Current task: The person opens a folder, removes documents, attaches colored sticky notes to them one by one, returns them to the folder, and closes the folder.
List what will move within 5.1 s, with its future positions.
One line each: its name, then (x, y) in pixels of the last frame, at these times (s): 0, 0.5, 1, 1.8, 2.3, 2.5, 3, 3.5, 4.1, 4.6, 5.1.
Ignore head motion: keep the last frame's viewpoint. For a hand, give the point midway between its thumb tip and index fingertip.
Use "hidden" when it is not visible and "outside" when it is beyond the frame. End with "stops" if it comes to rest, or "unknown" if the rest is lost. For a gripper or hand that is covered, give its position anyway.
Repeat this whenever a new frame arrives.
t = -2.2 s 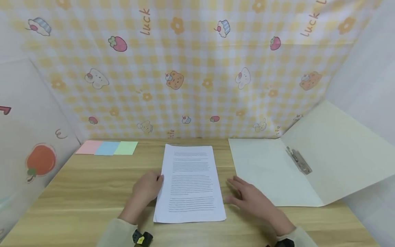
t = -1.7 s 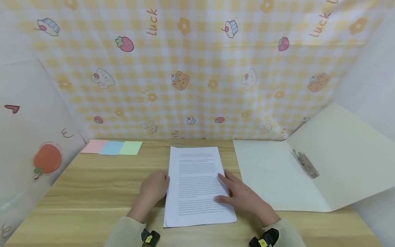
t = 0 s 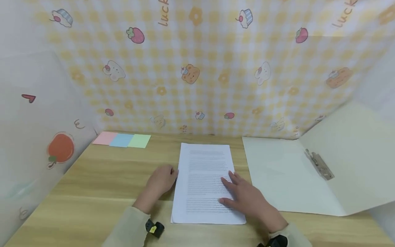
green sticky note pad: (139, 141) (139, 141) (142, 140) (143, 141) (145, 142) (146, 145) (147, 147) (147, 146) (147, 146) (154, 149) (173, 157)
left hand: (173, 176) (152, 147) (142, 142) (139, 143) (141, 145) (141, 146) (140, 141) (145, 144) (146, 137) (152, 133) (170, 140)

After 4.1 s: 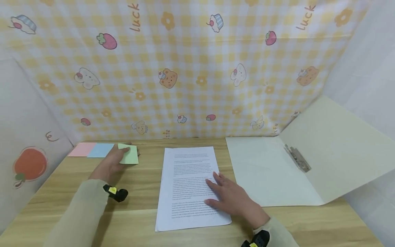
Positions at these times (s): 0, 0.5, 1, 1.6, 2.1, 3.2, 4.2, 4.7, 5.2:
green sticky note pad: (128, 154) (134, 156) (152, 162) (168, 175) (180, 182) (184, 187) (188, 197) (191, 200) (191, 199)
left hand: (126, 144) (131, 140) (150, 145) (169, 156) (180, 164) (183, 165) (193, 172) (202, 190) (200, 193)
right hand: (203, 193) (204, 192) (204, 192) (207, 188) (187, 184) (182, 191) (198, 179) (202, 177) (206, 173)

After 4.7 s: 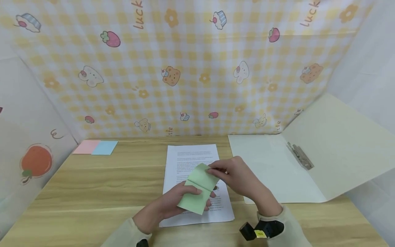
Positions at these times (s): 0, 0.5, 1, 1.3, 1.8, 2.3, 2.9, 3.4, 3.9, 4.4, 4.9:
green sticky note pad: (194, 197) (194, 196) (189, 200) (171, 192) (117, 191) (62, 197) (52, 200) stops
single green sticky note: (204, 176) (206, 175) (214, 161) (213, 162) (211, 163) (210, 165) (209, 165) (209, 166) (208, 167) (207, 167) (197, 165)
left hand: (205, 187) (203, 190) (199, 191) (176, 182) (119, 183) (58, 178) (51, 188) (52, 187) (53, 191) (57, 178) (145, 174)
right hand: (205, 174) (209, 170) (218, 160) (216, 161) (213, 163) (212, 164) (211, 165) (210, 166) (210, 166) (209, 168) (205, 170)

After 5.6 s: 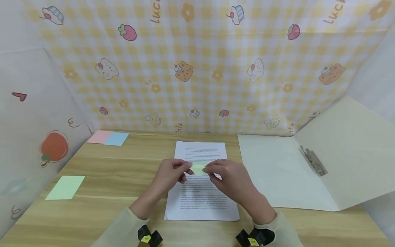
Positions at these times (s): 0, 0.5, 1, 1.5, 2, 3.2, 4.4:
left hand: (189, 166) (185, 164) (185, 162) (184, 162) (182, 161) stops
right hand: (204, 175) (208, 160) (207, 164) (204, 160) (200, 161) stops

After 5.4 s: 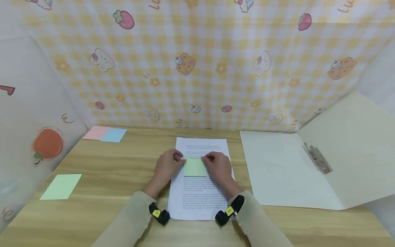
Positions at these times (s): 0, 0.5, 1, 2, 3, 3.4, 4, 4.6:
left hand: (181, 160) (184, 165) (187, 164) (187, 166) (186, 167) (186, 168) (187, 167) (180, 160)
right hand: (201, 159) (201, 159) (202, 159) (186, 166) (195, 166) (200, 167) (205, 161) unknown

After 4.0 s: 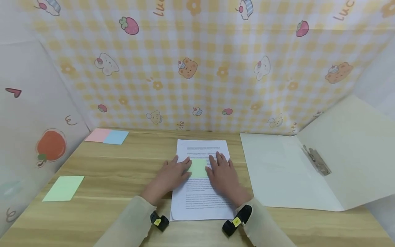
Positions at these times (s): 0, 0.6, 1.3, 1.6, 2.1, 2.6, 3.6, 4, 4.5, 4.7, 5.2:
blue sticky note pad: (116, 137) (116, 137) (116, 137) (119, 137) (119, 139) (119, 141) (122, 141) (122, 140) (125, 140) (127, 140) (135, 142)
left hand: (189, 169) (182, 161) (129, 142) (112, 140) (113, 143) (111, 142) (111, 143) (114, 144) (119, 141) (123, 139) (135, 137)

